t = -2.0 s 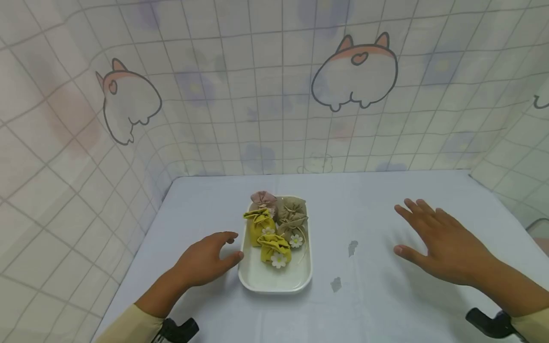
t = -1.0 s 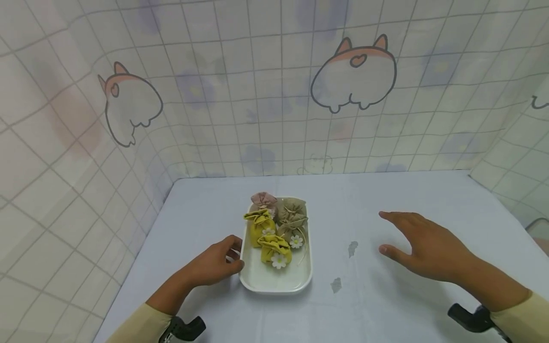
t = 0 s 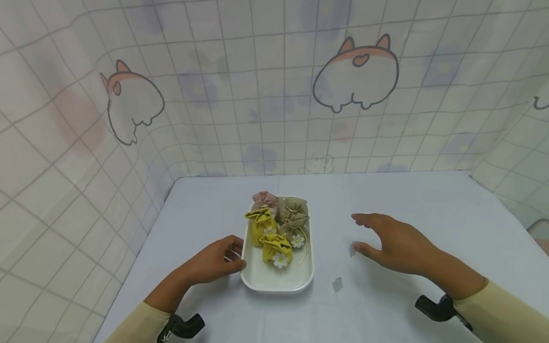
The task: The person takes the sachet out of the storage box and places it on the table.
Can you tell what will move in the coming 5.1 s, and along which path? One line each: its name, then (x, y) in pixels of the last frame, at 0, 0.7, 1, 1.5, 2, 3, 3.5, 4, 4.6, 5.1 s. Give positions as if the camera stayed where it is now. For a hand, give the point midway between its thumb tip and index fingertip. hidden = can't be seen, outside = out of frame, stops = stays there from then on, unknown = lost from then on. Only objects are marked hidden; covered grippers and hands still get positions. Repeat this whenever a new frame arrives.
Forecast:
yellow sachet with white flower: (277, 251) (277, 251) (277, 251) (277, 251) (277, 251) (277, 251) (277, 251) (275, 251) (283, 245) (294, 233)
right hand: (348, 230) (331, 234) (324, 236) (314, 238) (302, 240) (285, 244) (282, 247) (283, 240) (289, 232) (300, 219)

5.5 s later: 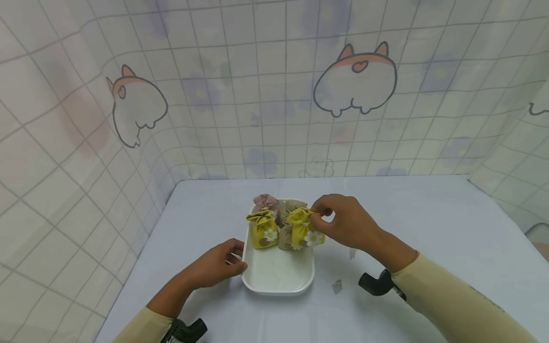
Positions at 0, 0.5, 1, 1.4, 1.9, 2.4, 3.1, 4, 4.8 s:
yellow sachet with white flower: (305, 230) (324, 225) (343, 222) (353, 220) (366, 219) (375, 219) (387, 222) (393, 224) (398, 230)
right hand: (310, 215) (327, 211) (347, 209) (357, 208) (371, 206) (382, 206) (395, 210) (400, 211) (373, 213)

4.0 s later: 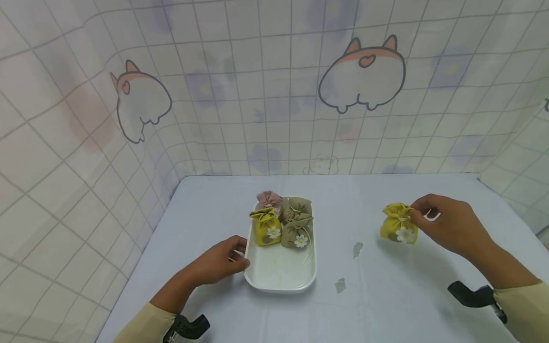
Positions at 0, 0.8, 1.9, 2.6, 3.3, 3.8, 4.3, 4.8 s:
yellow sachet with white flower: (399, 225) (404, 238) stops
right hand: (406, 210) (378, 212) (341, 214) (325, 216) (315, 217) (310, 218) (305, 219) (303, 221)

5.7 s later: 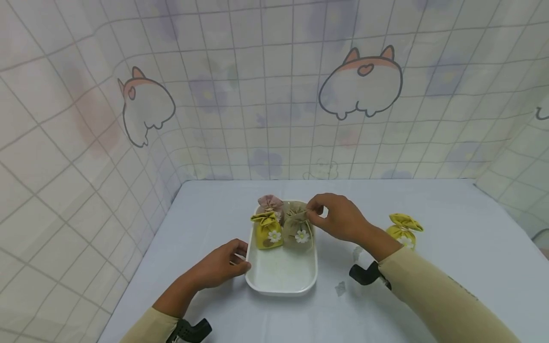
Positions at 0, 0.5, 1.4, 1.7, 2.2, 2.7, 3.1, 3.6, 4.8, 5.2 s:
beige sachet with white flower: (298, 229) (310, 221) (342, 214) (350, 215) (360, 217) (361, 221) (368, 229) stops
right hand: (306, 213) (313, 204) (345, 199) (352, 200) (362, 202) (364, 206) (367, 203) (351, 204) (315, 209) (311, 208)

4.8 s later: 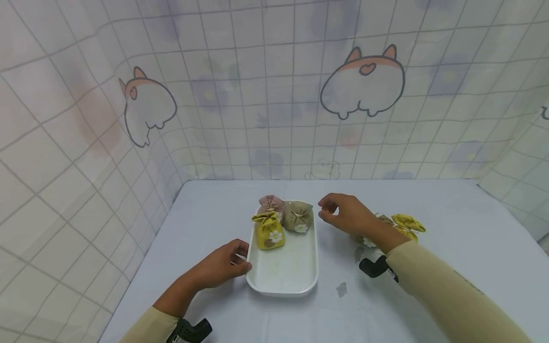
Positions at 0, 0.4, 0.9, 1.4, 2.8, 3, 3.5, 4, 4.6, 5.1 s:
beige sachet with white flower: (298, 216) (298, 216) (298, 216) (298, 216) (300, 213) (312, 212) (331, 214) (348, 221) (359, 238) (360, 256)
right hand: (317, 209) (312, 208) (308, 208) (307, 209) (312, 199) (316, 197) (334, 197) (352, 204) (363, 220) (370, 214)

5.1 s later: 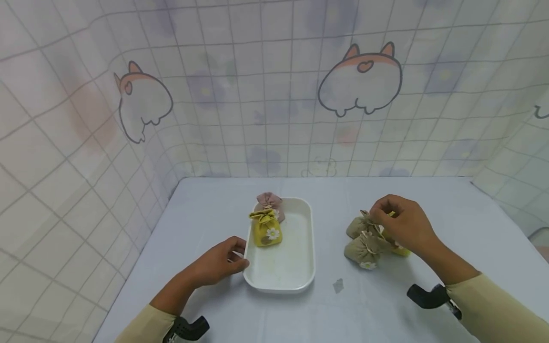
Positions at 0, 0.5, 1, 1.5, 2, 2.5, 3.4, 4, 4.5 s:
right hand: (367, 212) (343, 214) (322, 213) (307, 213) (297, 214) (291, 214) (280, 212) (274, 215) (272, 215)

